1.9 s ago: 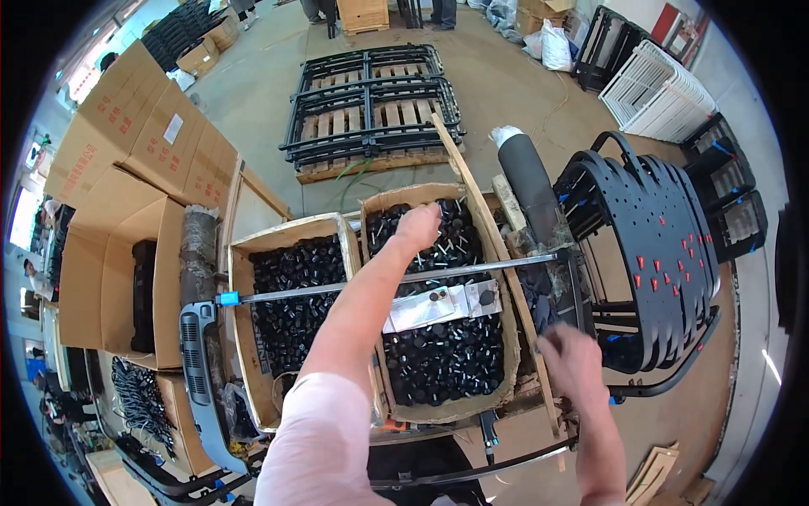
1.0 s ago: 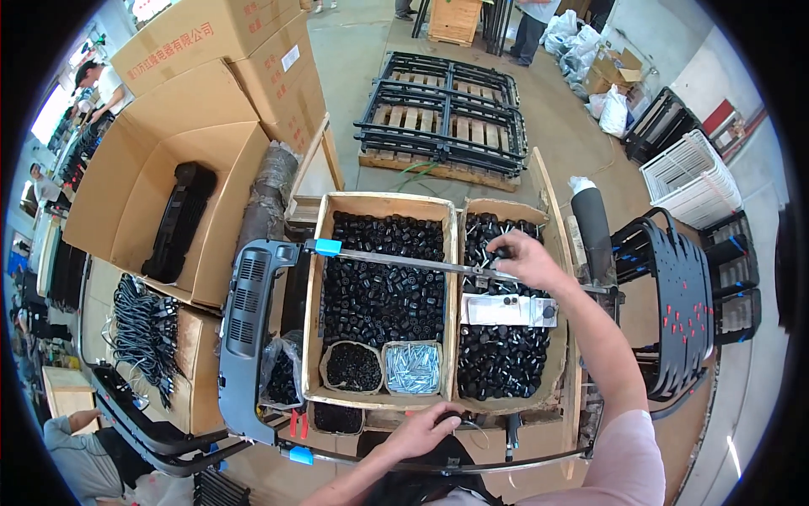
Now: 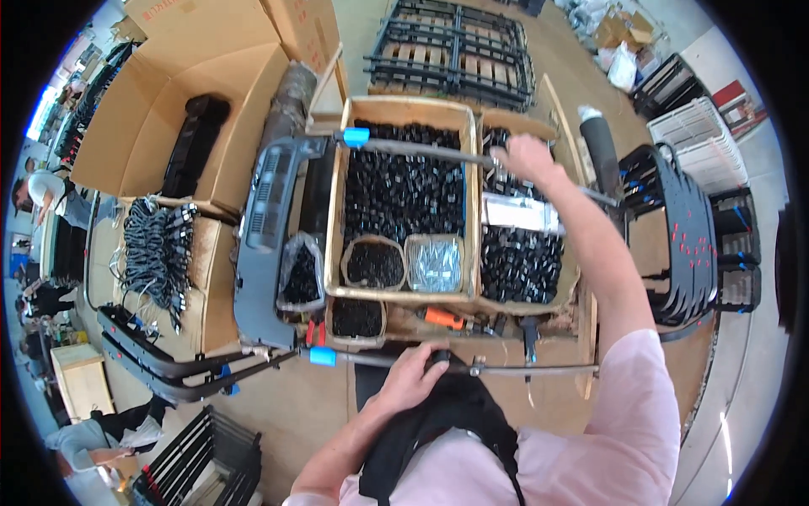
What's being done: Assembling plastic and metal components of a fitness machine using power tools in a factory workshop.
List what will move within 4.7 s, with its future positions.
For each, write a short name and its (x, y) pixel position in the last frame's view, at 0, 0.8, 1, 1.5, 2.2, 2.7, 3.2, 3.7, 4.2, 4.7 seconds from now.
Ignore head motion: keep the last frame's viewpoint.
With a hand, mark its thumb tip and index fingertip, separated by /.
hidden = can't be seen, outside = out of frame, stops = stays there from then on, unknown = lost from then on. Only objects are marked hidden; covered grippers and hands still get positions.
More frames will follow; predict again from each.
black threaded knob: (440, 359) (484, 372) (478, 365) hidden hidden hidden hidden (485, 364) (497, 369) (487, 360)
black threaded knob: (498, 153) (497, 153) (490, 157) hidden hidden hidden hidden (515, 162) (500, 161) (492, 155)
left hand: (445, 366)/(444, 346) (482, 384)/(492, 366) (482, 378)/(488, 357) (482, 359)/(491, 347) (481, 330)/(483, 338) (487, 337)/(490, 335) (484, 368)/(494, 353) (487, 373)/(491, 352) (488, 372)/(501, 358) (486, 367)/(488, 346)
right hand: (495, 155)/(513, 159) (508, 158)/(504, 147) (495, 150)/(498, 145) (498, 147)/(497, 127) (495, 134)/(502, 125) (501, 154)/(495, 128) (507, 147)/(506, 141) (521, 152)/(522, 149) (518, 152)/(519, 147) (500, 157)/(505, 146)

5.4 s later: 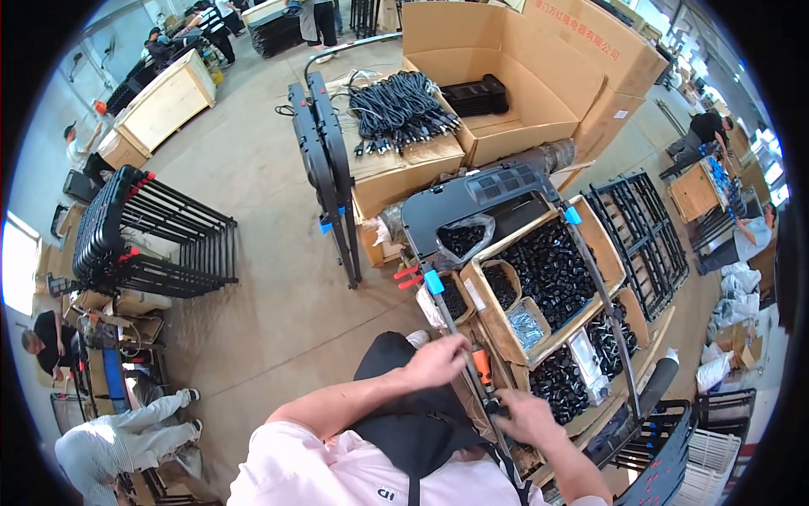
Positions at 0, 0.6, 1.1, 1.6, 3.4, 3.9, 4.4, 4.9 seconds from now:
metal frame with black plastic console: (470, 200) (467, 200) (474, 206) (472, 204) (489, 150) (347, 65) (201, 69) (269, 184)
left hand: (465, 358)/(467, 349) (450, 294)/(450, 306) (455, 295)/(457, 312) (452, 292)/(452, 311) (449, 257)/(449, 270) (271, 278)/(294, 276) (130, 258)/(138, 249) (174, 198)/(173, 194)
right hand: (500, 414)/(504, 395) (498, 427)/(508, 421) (508, 439)/(513, 434) (497, 436)/(505, 427) (633, 234)/(637, 249) unknown

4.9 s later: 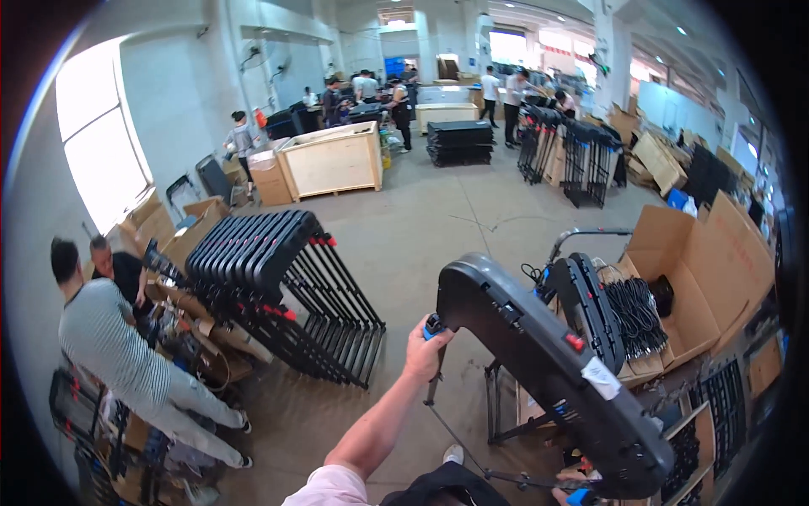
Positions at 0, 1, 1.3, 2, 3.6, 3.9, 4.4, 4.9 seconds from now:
metal frame with black plastic console: (556, 367) (552, 341) (559, 366) (557, 328) stops
bare metal frame with blue tape: (592, 231) (592, 231) (592, 231) (563, 216) (449, 277) (558, 455) (690, 500) (699, 479)
left hand: (446, 332)/(442, 325) (520, 316)/(521, 306) (543, 251)/(540, 255) (561, 214)/(553, 219) (119, 215)/(128, 206) (308, 181)/(329, 165) (619, 379)/(610, 384) (609, 393)/(603, 388)
right hand: (555, 489)/(559, 480) (517, 445)/(521, 446) (517, 460)/(519, 464) (476, 440)/(474, 444) (639, 265)/(634, 265) outside unknown

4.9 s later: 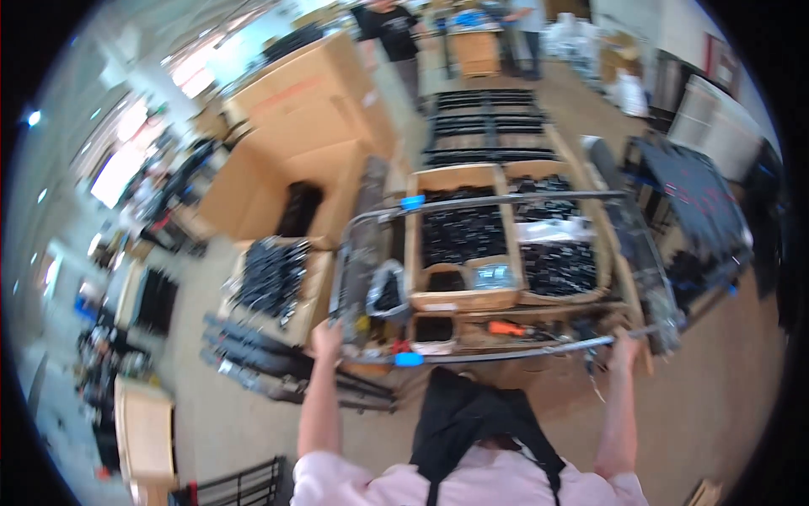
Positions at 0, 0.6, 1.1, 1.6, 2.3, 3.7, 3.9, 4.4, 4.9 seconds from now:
bare metal frame with blue tape: (493, 202) (495, 198) (486, 202) (520, 196) stops
black pneumatic drill: (585, 339) (585, 339) (568, 331) (614, 385) (675, 325) (689, 323) (669, 239) (627, 172) (626, 174)
left hand: (328, 328)/(324, 329) (333, 325)/(325, 322) (322, 317)/(307, 312) (617, 297)/(617, 294) (695, 304)/(691, 309) (703, 298)/(699, 304) (678, 212)/(677, 221) (632, 147)/(634, 156) (630, 151)/(632, 159)
right hand: (609, 321)/(609, 324) (601, 344)/(599, 348) (565, 338)/(578, 335) (621, 388)/(623, 392) (678, 324)/(678, 338) (678, 321)/(678, 325) (665, 237)/(669, 250) (629, 170)/(633, 178) (627, 174)/(633, 186)

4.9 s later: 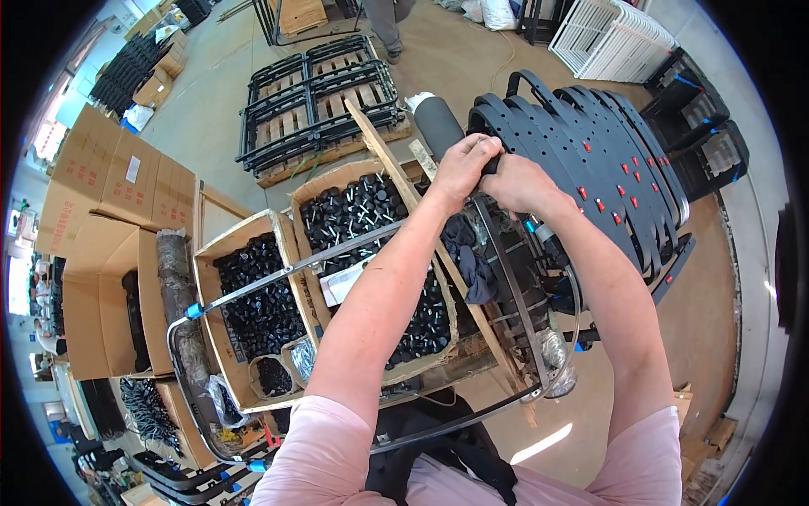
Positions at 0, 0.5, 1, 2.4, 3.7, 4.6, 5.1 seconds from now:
black pneumatic drill: (493, 167) (492, 172) (496, 169) (278, 248) (278, 252) (365, 478) (369, 481)
left hand: (495, 140)/(501, 152) (493, 142)/(499, 154) (500, 139)/(506, 150) (261, 226)/(278, 226) (256, 228)/(270, 229) (360, 475)/(370, 466) (364, 477)/(372, 467)
right hand: (490, 186)/(502, 199) (488, 193)/(493, 199) (492, 194)/(495, 198) (278, 267)/(300, 263) (285, 269)/(299, 266) (367, 491)/(389, 485) (375, 494)/(393, 485)

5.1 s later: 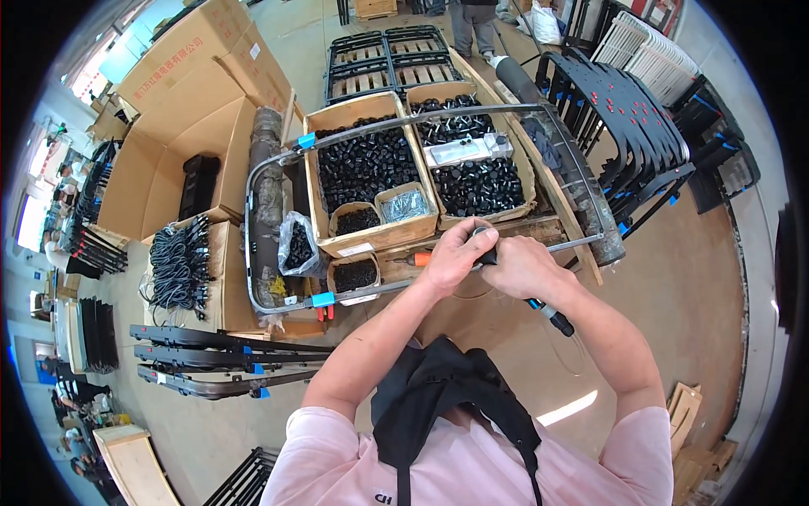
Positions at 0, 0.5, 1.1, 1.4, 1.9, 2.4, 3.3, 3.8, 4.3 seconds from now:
black pneumatic drill: (488, 256) (484, 256) (498, 254) (480, 217) (338, 209) (319, 200) (318, 197) (318, 193) (317, 189)
left hand: (492, 232)/(494, 236) (487, 234)/(489, 237) (500, 229)/(501, 234) (478, 201)/(474, 205) (336, 197)/(339, 215) (317, 190)/(316, 206) (317, 188)/(313, 204) (320, 185)/(310, 199) (318, 179)/(308, 193)
right hand: (494, 273)/(507, 273) (487, 272)/(497, 269) (495, 272)/(498, 265) (475, 246)/(473, 220) (355, 234)/(345, 199) (334, 220)/(331, 196) (335, 221)/(332, 193) (334, 221)/(330, 186) (333, 214)/(326, 186)

